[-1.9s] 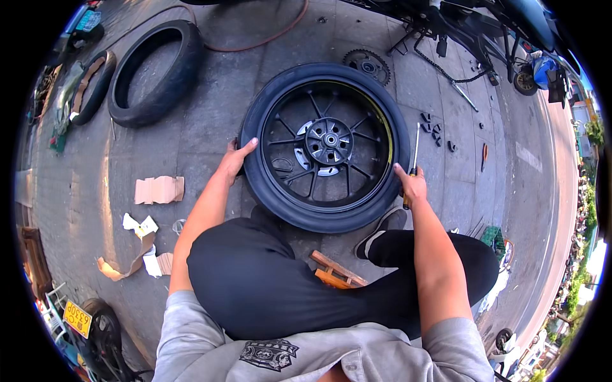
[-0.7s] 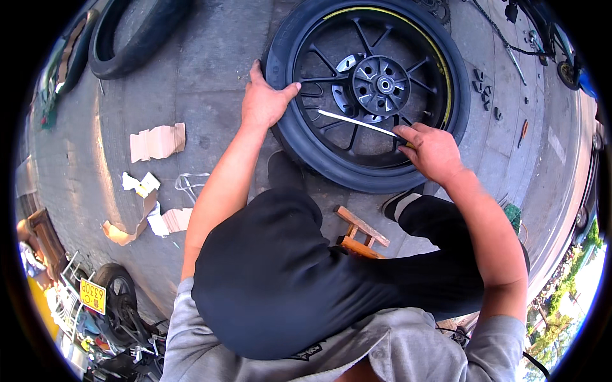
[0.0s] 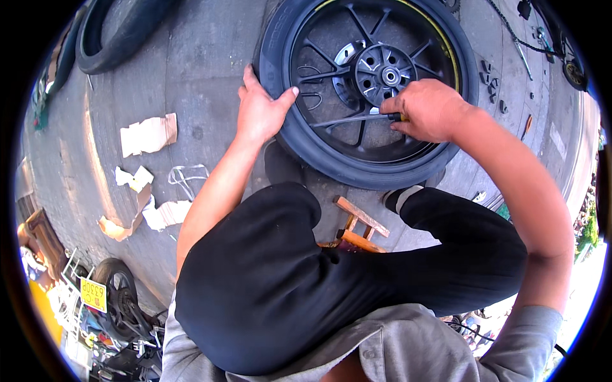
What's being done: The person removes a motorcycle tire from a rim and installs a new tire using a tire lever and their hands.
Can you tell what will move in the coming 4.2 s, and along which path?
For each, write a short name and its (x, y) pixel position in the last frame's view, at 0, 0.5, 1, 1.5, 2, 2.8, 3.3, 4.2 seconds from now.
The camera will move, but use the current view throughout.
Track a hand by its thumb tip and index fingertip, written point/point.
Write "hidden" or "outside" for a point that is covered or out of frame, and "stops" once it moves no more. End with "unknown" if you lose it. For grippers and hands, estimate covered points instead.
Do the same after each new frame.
black motorcycle wheel with tire: (379, 78) (375, 83) (382, 85) (379, 83) (379, 81) (378, 82) (390, 88) (392, 87)
yellow-handled screwdriver: (373, 117) (329, 204) (321, 201) (370, 205) (402, 140) (436, 188) (436, 186) (464, 208)
left hand: (293, 93)/(243, 69) (293, 93)/(244, 71) (311, 113)/(298, 109) (308, 101)/(297, 99) (299, 90)/(298, 84) (240, 96)/(242, 88) (217, 99)/(224, 94) (212, 118)/(214, 125)
right hand: (401, 125)/(387, 112) (322, 210)/(324, 194) (322, 230)/(327, 190) (382, 222)/(384, 201) (411, 164)/(416, 159) (428, 158)/(423, 165) (427, 156)/(418, 162) (448, 216)/(453, 212)

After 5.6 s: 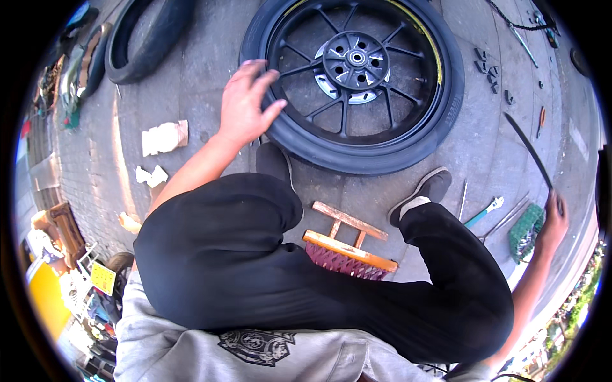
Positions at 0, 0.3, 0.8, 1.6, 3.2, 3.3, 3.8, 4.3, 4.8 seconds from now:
black motorcycle wheel with tire: (353, 65) (340, 65) (338, 65) (340, 67) (360, 71) stops
yellow-handled screwdriver: (463, 202) (463, 202) (463, 202) (463, 202) (463, 202) (463, 202) (449, 209) (457, 124) (413, 91)
flat steel tire lever: (537, 162) (459, 85) (355, 137) (356, 106) (274, 147) (267, 144) (253, 149) (258, 150) (249, 161)
left hand: (280, 101)/(268, 73) (285, 116)/(281, 112) (287, 116)/(283, 113) (288, 121)/(286, 118) (289, 145)/(252, 113) (285, 147)/(244, 115) (285, 144)/(246, 119) (289, 145)/(250, 120) (289, 151)/(250, 120)
right hand: (554, 194)/(554, 190) (544, 57)/(524, 48) (333, 122)/(345, 129) (338, 137)/(343, 133) (252, 197)/(261, 193) (359, 190)/(367, 179) (441, 236)/(457, 228) (488, 150)/(488, 131) (428, 49)/(411, 53)

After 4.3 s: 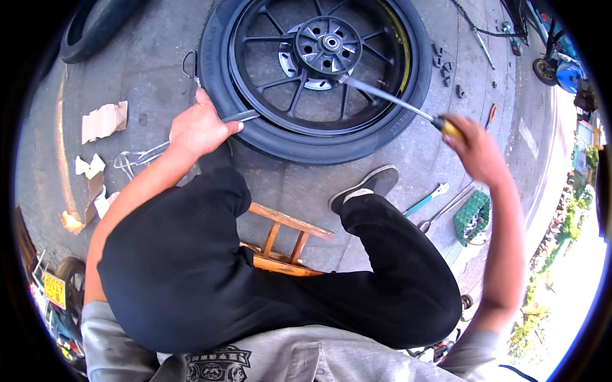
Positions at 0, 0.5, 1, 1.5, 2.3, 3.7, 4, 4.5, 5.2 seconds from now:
yellow-handled screwdriver: (416, 111) (373, 75) (376, 100) (397, 170) (370, 189) (378, 74) (386, 106) (404, 156) (394, 154)
flat steel tire lever: (201, 131) (184, 136) (189, 135) (191, 133) (177, 89) (160, 66) stops
left hand: (235, 125)/(196, 97) (235, 132)/(195, 97) (235, 130)/(197, 100) (235, 123)/(195, 91) (211, 130)/(243, 82) (238, 76)/(237, 71) (235, 77)/(233, 74) (236, 68)/(234, 63) (236, 74)/(237, 66)
right hand: (446, 137)/(446, 120) (396, 38)/(377, 40) (392, 82)/(396, 76) (420, 202)/(424, 190) (378, 223)/(388, 206) (397, 40)/(389, 41) (424, 103)/(415, 101) (430, 184)/(425, 162) (418, 195)/(415, 169)

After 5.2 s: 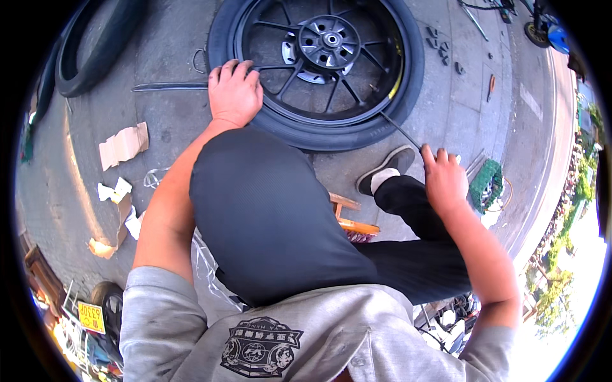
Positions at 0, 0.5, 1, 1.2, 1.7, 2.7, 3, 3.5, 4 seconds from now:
yellow-handled screwdriver: (408, 138) (416, 106) (385, 90) (376, 88) (384, 162) (323, 178) (321, 181) (337, 177) (420, 122)
left hand: (255, 80)/(254, 73) (251, 84)/(252, 77) (250, 85)/(253, 76) (253, 83)/(256, 75) (251, 82)/(254, 74) (248, 113)/(254, 92) (245, 107)/(252, 88) (275, 119)/(269, 110) (271, 117)/(269, 109)
right hand: (433, 170)/(427, 147) (450, 100)/(441, 89) (421, 82)/(404, 70) (410, 80)/(393, 68) (407, 204)/(399, 169) (328, 228)/(338, 190) (311, 238)/(333, 193) (354, 222)/(353, 182) (448, 136)/(441, 115)

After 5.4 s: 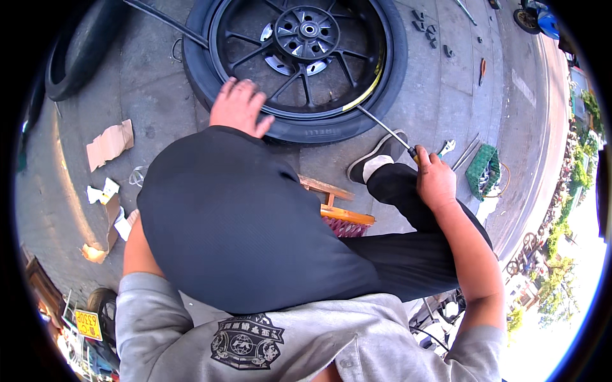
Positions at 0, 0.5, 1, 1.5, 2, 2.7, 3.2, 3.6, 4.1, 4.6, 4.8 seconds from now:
black motorcycle wheel with tire: (303, 39) (301, 48) (302, 38) (302, 39) (304, 38) (298, 41) (302, 38) (305, 40) (316, 39) stops
yellow-handled screwdriver: (395, 137) (354, 173) (345, 161) (390, 87) (361, 62) (374, 96) (388, 136) (382, 148) (332, 163) (380, 93) (373, 66)
left hand: (267, 117)/(264, 96) (234, 117)/(242, 97) (268, 120)/(262, 101) (267, 118)/(263, 103) (267, 120)/(263, 106) (264, 119)/(260, 108) (262, 111)/(260, 99) (272, 126)/(274, 104) (258, 103)/(257, 84) (268, 111)/(266, 98) (270, 114)/(268, 101)
right hand: (423, 169)/(420, 148) (372, 213)/(375, 189) (368, 200)/(369, 174) (439, 89)/(431, 74) (377, 31)/(369, 27) (411, 98)/(400, 92) (415, 171)/(405, 145) (404, 189)/(397, 161) (348, 213)/(346, 175) (417, 102)/(411, 84) (393, 38)/(385, 35)

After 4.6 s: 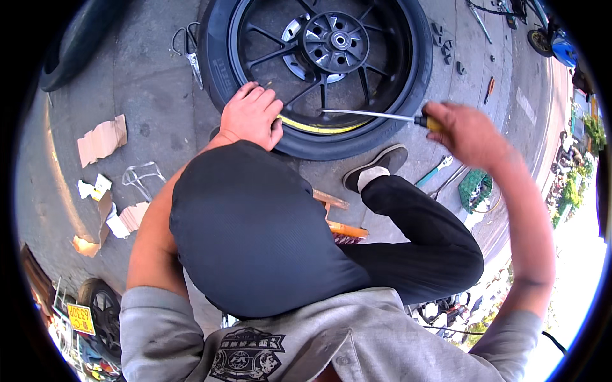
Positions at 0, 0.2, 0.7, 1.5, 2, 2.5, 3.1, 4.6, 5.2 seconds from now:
black motorcycle wheel with tire: (331, 48) (335, 48) (333, 48) (333, 47) (326, 54) (330, 56) stops
yellow-handled screwdriver: (397, 117) (394, 88) (379, 87) (388, 163) (329, 187) (400, 162) (375, 96) (343, 190) (334, 193)
left hand: (277, 119)/(276, 106) (279, 123)/(278, 109) (278, 122)/(278, 111) (278, 115)/(277, 106) (244, 90)/(243, 76) (271, 125)/(272, 114) (272, 128)/(272, 120) (248, 99)/(249, 90) (245, 80)/(218, 71)
right hand: (432, 133)/(429, 113) (420, 62)/(411, 56) (396, 55)/(390, 55) (406, 203)/(405, 179) (337, 229)/(342, 202) (422, 185)/(422, 167) (396, 63)/(388, 65) (349, 227)/(353, 217) (334, 236)/(343, 220)

